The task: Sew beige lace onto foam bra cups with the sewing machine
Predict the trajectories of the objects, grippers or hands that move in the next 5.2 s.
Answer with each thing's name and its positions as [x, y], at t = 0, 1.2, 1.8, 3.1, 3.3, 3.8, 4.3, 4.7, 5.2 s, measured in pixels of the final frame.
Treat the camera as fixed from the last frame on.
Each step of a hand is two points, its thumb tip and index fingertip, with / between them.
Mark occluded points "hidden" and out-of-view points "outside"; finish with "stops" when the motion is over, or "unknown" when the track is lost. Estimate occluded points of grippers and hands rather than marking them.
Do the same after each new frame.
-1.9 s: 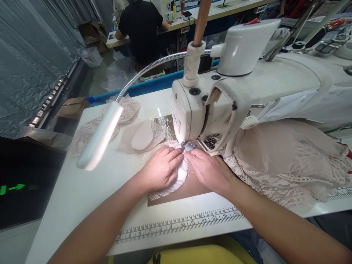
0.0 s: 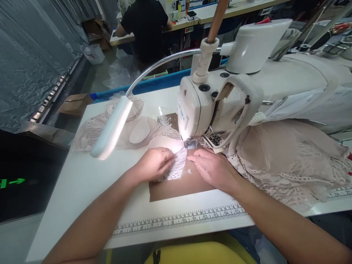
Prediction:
foam bra cup with beige lace: [168, 155] [167, 154] [168, 154] [167, 152] [168, 153] [168, 152] [166, 148] [165, 144] [164, 143]
left hand: [175, 160]/[169, 166] [180, 168]/[186, 156] [180, 169]/[186, 159] [179, 173]/[187, 171] [179, 168]/[186, 161] [177, 163]/[185, 151] [178, 161]/[187, 153] [180, 155]/[185, 147] [179, 154]/[185, 145]
right hand: [198, 160]/[187, 159] [200, 162]/[186, 158] [199, 164]/[186, 162] [197, 170]/[188, 171] [197, 171]/[189, 172] [198, 170]/[190, 172] [199, 161]/[189, 159] [200, 157]/[187, 152] [198, 157]/[187, 153]

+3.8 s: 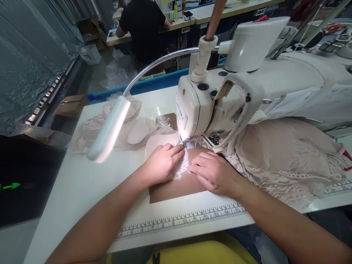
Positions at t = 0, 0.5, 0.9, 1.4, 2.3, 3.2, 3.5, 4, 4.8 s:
foam bra cup with beige lace: [167, 153] [165, 148] [163, 144] [163, 143] [166, 159] [167, 154] [167, 154] [165, 155] [161, 147]
left hand: [176, 163]/[184, 151] [177, 161]/[186, 153] [179, 156]/[184, 147] [178, 154]/[184, 145] [183, 169]/[182, 162] [176, 162]/[175, 167] [174, 157]/[168, 165] [180, 165]/[186, 156] [174, 160]/[182, 152]
right hand: [197, 170]/[189, 172] [199, 160]/[188, 159] [200, 157]/[186, 152] [197, 157]/[186, 153] [199, 158]/[188, 156] [199, 161]/[186, 155] [195, 159]/[185, 155] [193, 165]/[194, 172] [191, 165]/[186, 161]

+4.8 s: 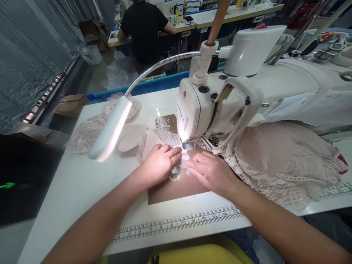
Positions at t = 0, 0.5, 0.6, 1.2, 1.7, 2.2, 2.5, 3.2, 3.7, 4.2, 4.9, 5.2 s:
foam bra cup with beige lace: [161, 148] [157, 143] [156, 142] [153, 156] [178, 189] [176, 197] [176, 203] [177, 209] [180, 209] [181, 219] [183, 208] [183, 211]
small metal thread snips: hidden hidden hidden [216, 168] [216, 168] [208, 176] [202, 172] [195, 178] [195, 176] [193, 180] [195, 173] [194, 173]
left hand: [173, 161]/[182, 154] [168, 153]/[175, 144] [167, 153]/[175, 144] [166, 167]/[174, 166] [173, 176]/[173, 151] [182, 174]/[179, 167] [184, 178]/[180, 179] [188, 185]/[187, 183] [181, 184]/[182, 181] [185, 192]/[173, 195] [168, 183]/[171, 173] [184, 183]/[183, 177]
right hand: [190, 166]/[185, 163] [188, 164]/[182, 155] [188, 164]/[182, 155] [220, 181]/[209, 171] [225, 174]/[217, 169] [209, 179]/[196, 169] [196, 175]/[186, 164] [188, 180]/[182, 175] [192, 178]/[186, 174] [186, 183]/[180, 181] [186, 178]/[184, 178] [187, 178]/[184, 171]

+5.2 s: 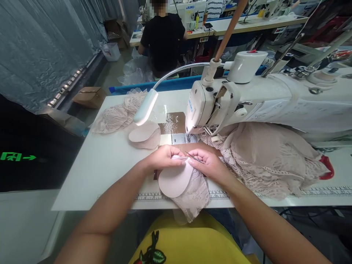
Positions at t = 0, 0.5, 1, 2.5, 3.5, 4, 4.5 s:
foam bra cup with beige lace: [183, 184] [182, 184] [181, 185] [182, 198] [181, 199] [182, 198] [199, 188]
foam bra cup with beige lace: [145, 135] [145, 135] [145, 135] [145, 135] [145, 135] [145, 135] [152, 162]
small metal thread snips: [195, 158] [194, 159] [193, 160] [199, 162] [189, 167] [197, 162] [202, 175]
left hand: [186, 163]/[185, 161] [186, 162]/[184, 164] [188, 164]/[178, 166] [182, 167]/[181, 171] [184, 171]/[171, 175] [177, 160]/[166, 168] [162, 143]/[160, 143]
right hand: [189, 160]/[187, 156] [188, 162]/[183, 158] [187, 162]/[183, 159] [194, 165]/[188, 159] [182, 169]/[182, 168] [186, 165]/[185, 155] [207, 175]/[205, 180]

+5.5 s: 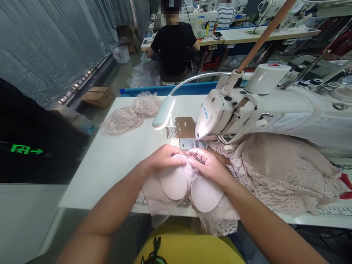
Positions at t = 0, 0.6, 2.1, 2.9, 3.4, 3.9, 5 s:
foam bra cup with beige lace: [170, 183] [172, 185] [173, 181] [174, 180] [175, 181] [178, 176] [186, 162]
small metal thread snips: [197, 158] [195, 161] [195, 160] [192, 161] [194, 163] [202, 169] [197, 165]
left hand: [187, 163]/[182, 164] [187, 165]/[185, 166] [187, 164]/[181, 164] [188, 163]/[185, 166] [187, 161]/[185, 162] [174, 162]/[177, 167] [189, 164]/[196, 150]
right hand: [191, 157]/[186, 155] [188, 162]/[186, 161] [186, 158]/[188, 163] [188, 162]/[186, 160] [187, 163]/[188, 160] [197, 167]/[195, 171] [207, 165]/[197, 155]

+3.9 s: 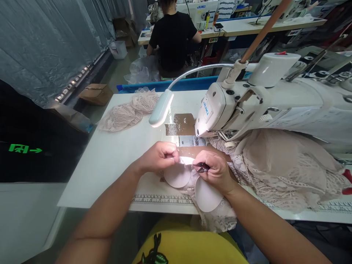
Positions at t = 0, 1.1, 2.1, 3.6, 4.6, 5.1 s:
foam bra cup with beige lace: [177, 175] [182, 160] [182, 151] [176, 144] [171, 158] [169, 167]
small metal thread snips: [201, 166] [200, 161] [201, 163] [209, 156] [216, 164] [216, 164]
scissors with red and yellow handles: [348, 185] [348, 185] [348, 185] [348, 185] [339, 174] outside
left hand: [173, 160]/[176, 165] [189, 161]/[196, 147] [191, 154]/[198, 148] [186, 148]/[193, 138] unknown
right hand: [196, 165]/[195, 169] [207, 162]/[197, 152] [208, 162]/[197, 152] [209, 156]/[206, 148] [339, 173]/outside outside

